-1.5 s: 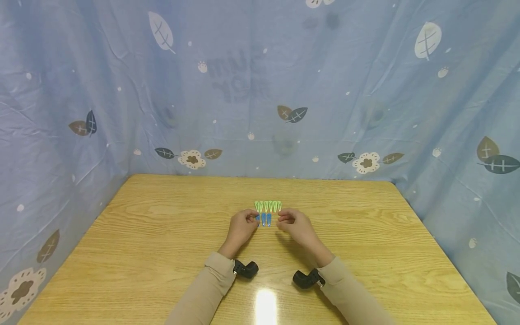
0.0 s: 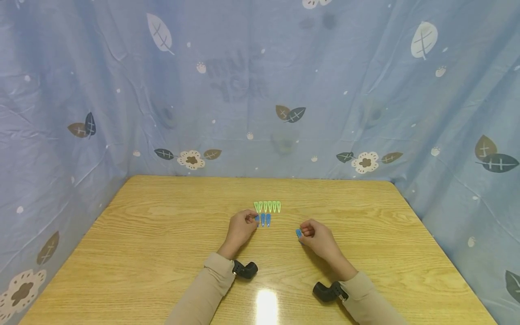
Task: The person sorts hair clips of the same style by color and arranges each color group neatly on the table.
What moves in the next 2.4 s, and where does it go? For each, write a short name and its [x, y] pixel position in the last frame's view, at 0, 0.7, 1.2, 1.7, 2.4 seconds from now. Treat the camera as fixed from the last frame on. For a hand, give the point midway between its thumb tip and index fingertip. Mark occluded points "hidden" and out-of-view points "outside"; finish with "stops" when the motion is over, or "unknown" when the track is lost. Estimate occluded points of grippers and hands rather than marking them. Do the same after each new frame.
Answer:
blue hair clip: [300, 235] [299, 232] [296, 230] [287, 226] [274, 220]
right hand: [302, 235] [301, 234] [298, 230] [289, 226] [276, 220]

